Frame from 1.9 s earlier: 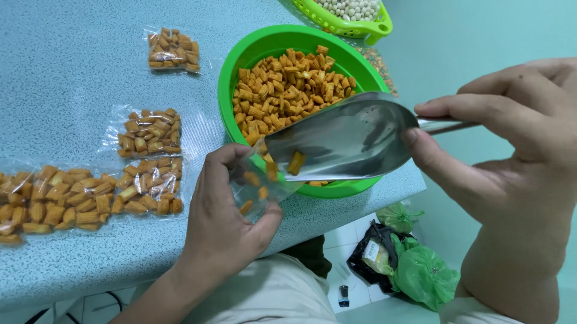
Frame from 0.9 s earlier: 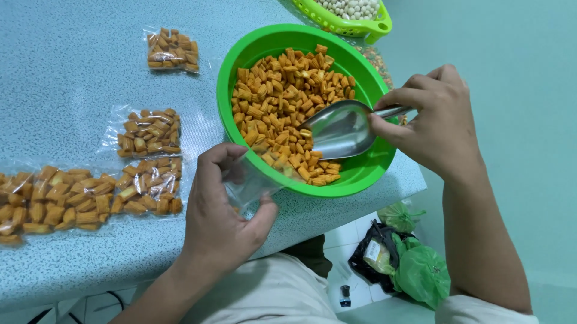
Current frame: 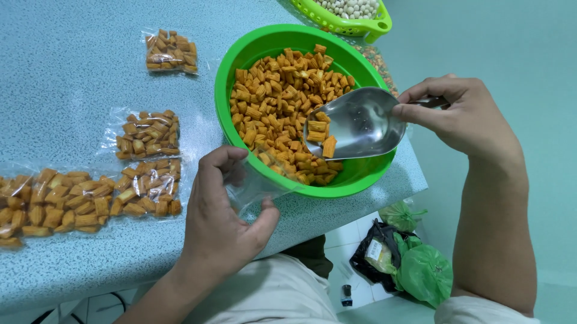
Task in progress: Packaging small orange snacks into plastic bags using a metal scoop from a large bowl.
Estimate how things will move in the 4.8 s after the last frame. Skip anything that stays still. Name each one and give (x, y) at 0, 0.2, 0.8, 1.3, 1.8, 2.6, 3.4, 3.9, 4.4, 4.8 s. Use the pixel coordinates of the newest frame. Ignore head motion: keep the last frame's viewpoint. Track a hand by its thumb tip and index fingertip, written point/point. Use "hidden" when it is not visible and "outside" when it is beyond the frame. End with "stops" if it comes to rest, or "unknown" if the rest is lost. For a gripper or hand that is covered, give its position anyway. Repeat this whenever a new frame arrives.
metal scoop: (362, 123) (371, 120) (353, 133) (354, 131) (353, 128) (360, 128) (361, 125) (359, 127) (353, 123) (350, 125)
left hand: (266, 203)/(240, 157) (268, 205)/(242, 156) (262, 217)/(249, 161) (262, 202)/(240, 159) (266, 201)/(238, 156) (255, 197)/(229, 159) (271, 194)/(240, 155) (263, 200)/(232, 154) (260, 206)/(227, 152) (258, 208)/(231, 159)
right hand: (394, 111)/(397, 103) (408, 107)/(412, 98) (395, 115)/(403, 99) (399, 112)/(405, 97) (397, 110)/(406, 96) (403, 112)/(411, 99) (406, 109)/(413, 96) (404, 110)/(410, 96) (398, 105)/(404, 94) (395, 108)/(402, 94)

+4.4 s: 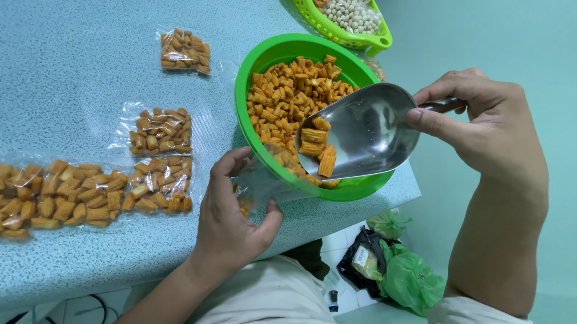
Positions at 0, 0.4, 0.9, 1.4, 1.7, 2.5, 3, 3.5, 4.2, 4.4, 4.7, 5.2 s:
metal scoop: (365, 131) (362, 132) (354, 137) (357, 138) (364, 136) (361, 138) (360, 142) (363, 148) (386, 111) (382, 111) (357, 133) (342, 144)
long clear plastic bag: (269, 182) (269, 183) (269, 185) (270, 184) (271, 188) (275, 184) (275, 184) (275, 183) (272, 176) (270, 176) (258, 180) (270, 170)
left hand: (273, 205)/(246, 151) (271, 207)/(248, 158) (271, 208)/(251, 163) (270, 208)/(254, 165) (266, 210)/(255, 174) (281, 208)/(259, 171) (280, 203)/(256, 172) (279, 202)/(256, 171) (274, 195)/(248, 168) (275, 196)/(248, 168) (263, 192)/(226, 171) (274, 191)/(245, 163)
right hand: (408, 116)/(415, 106) (405, 118)/(412, 106) (395, 121)/(402, 108) (400, 122)/(408, 109) (409, 121)/(417, 110) (405, 125)/(413, 112) (402, 129)/(420, 117) (415, 136)/(435, 126) (427, 102)/(446, 95) (420, 103)/(429, 98) (388, 125)/(393, 119) (370, 132)/(374, 127)

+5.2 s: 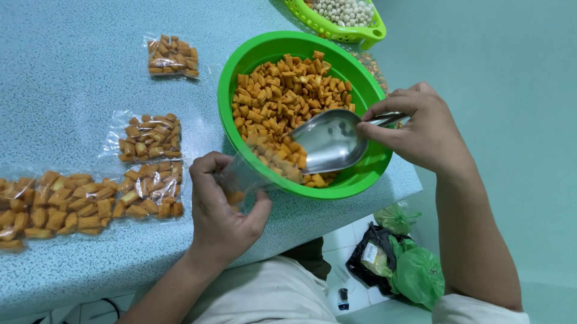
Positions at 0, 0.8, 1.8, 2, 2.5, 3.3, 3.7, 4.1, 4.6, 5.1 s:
metal scoop: (332, 140) (353, 118) (344, 117) (354, 107) (364, 100) (353, 120) (339, 119) (344, 123) (350, 113) (372, 104)
long clear plastic bag: (255, 171) (261, 175) (261, 175) (263, 175) (263, 175) (265, 177) (263, 178) (263, 178) (265, 180) (289, 174)
left hand: (261, 191)/(229, 165) (272, 196)/(236, 158) (271, 199)/(245, 160) (273, 199)/(243, 159) (275, 198)/(243, 158) (276, 198)/(244, 157) (275, 200)/(246, 158) (276, 200)/(246, 158) (283, 199)/(257, 148) (293, 175)/(289, 165)
right hand: (359, 127)/(363, 121) (391, 108)/(393, 100) (386, 104)/(390, 94) (391, 98)/(398, 90) (402, 93)/(407, 91) (395, 106)/(401, 98) (384, 103)/(393, 91) (391, 107)/(403, 95) (396, 103)/(404, 92) (414, 97)/(421, 89)

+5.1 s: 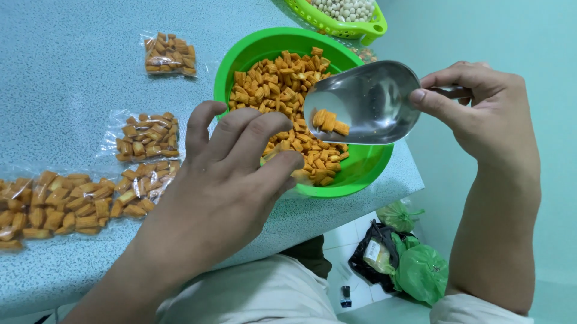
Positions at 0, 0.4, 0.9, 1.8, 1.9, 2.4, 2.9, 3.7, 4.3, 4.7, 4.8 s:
metal scoop: (370, 103) (361, 130) (358, 138) (344, 108) (332, 119) (326, 123) stops
long clear plastic bag: (284, 175) (288, 177) (277, 174) (281, 175) (281, 176) (282, 176) (263, 189) (266, 191) (259, 184) (261, 183) (261, 179)
left hand: (288, 176)/(284, 166) (281, 182)/(284, 189) (284, 180)/(281, 182) (279, 183)/(273, 184) (278, 186)/(273, 184) (288, 198)/(283, 191) (293, 214)/(274, 186) (211, 195)/(237, 198) (193, 179)/(217, 178) (192, 176)/(217, 171) (186, 172)/(213, 172)
right hand: (413, 95)/(420, 87) (411, 115)/(419, 106) (409, 124)/(429, 106) (384, 102)/(395, 94) (366, 111)/(374, 103) (315, 190)/(296, 156) (286, 201)/(276, 186) (322, 204)/(315, 171) (314, 214)/(298, 169) (320, 219)/(298, 181) (324, 224)/(295, 190)

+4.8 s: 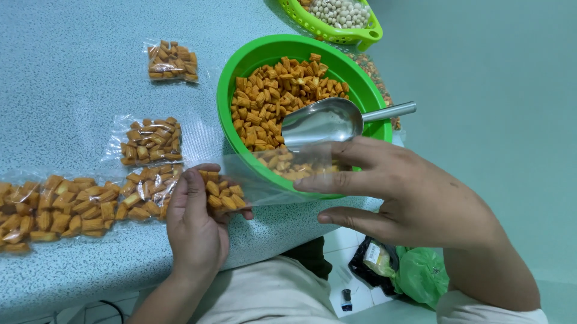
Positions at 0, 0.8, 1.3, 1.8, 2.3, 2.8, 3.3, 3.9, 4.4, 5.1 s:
metal scoop: (328, 122) (328, 122) (329, 126) (351, 102) (336, 128) (336, 132) (379, 103) (376, 109) (367, 112) (387, 91)
long clear plastic bag: (265, 178) (264, 180) (266, 175) (266, 162) (265, 160) (262, 157) (266, 156) (264, 155) (263, 162) (261, 159)
left hand: (191, 173)/(217, 172) (190, 168)/(214, 167) (187, 168)/(212, 166) (189, 167)/(212, 163) (191, 171)/(211, 163) (192, 171)/(211, 162) (194, 172)/(213, 162) (194, 171)/(210, 163) (194, 171)/(212, 162) (208, 177)/(216, 171)
right hand: (326, 220)/(298, 187) (333, 209)/(309, 208) (360, 120)/(380, 92) (380, 96)/(386, 88) (358, 120)/(363, 108) (368, 120)/(368, 115) (418, 97)/(418, 90) (424, 99)/(427, 85) (421, 97)/(427, 84) (442, 81)/(451, 65)

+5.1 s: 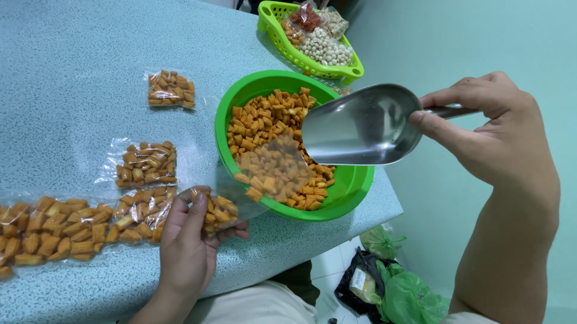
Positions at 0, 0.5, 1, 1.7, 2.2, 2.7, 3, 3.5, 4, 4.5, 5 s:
metal scoop: (368, 124) (360, 125) (348, 134) (336, 138) (322, 157) (321, 149) (321, 149) (321, 149) (324, 158) stops
long clear plastic bag: (252, 183) (248, 187) (248, 188) (254, 180) (252, 185) (253, 189) (254, 196) (256, 196) (250, 181) stops
left hand: (202, 199)/(209, 193) (196, 213)/(205, 206) (194, 214)/(208, 208) (208, 196)/(223, 194) (211, 200)/(223, 196) (214, 201)/(224, 195) (214, 201)/(229, 198) (211, 202)/(228, 199) (199, 203)/(215, 197) stops
right hand: (414, 118)/(420, 105) (402, 123)/(405, 111) (384, 129)/(386, 117) (367, 132)/(369, 124) (331, 146)/(321, 131) (299, 194)/(300, 180) (304, 201)/(296, 190) (316, 213)/(305, 190) (348, 149)/(355, 133) (344, 151)/(348, 141) (344, 148)/(347, 145)

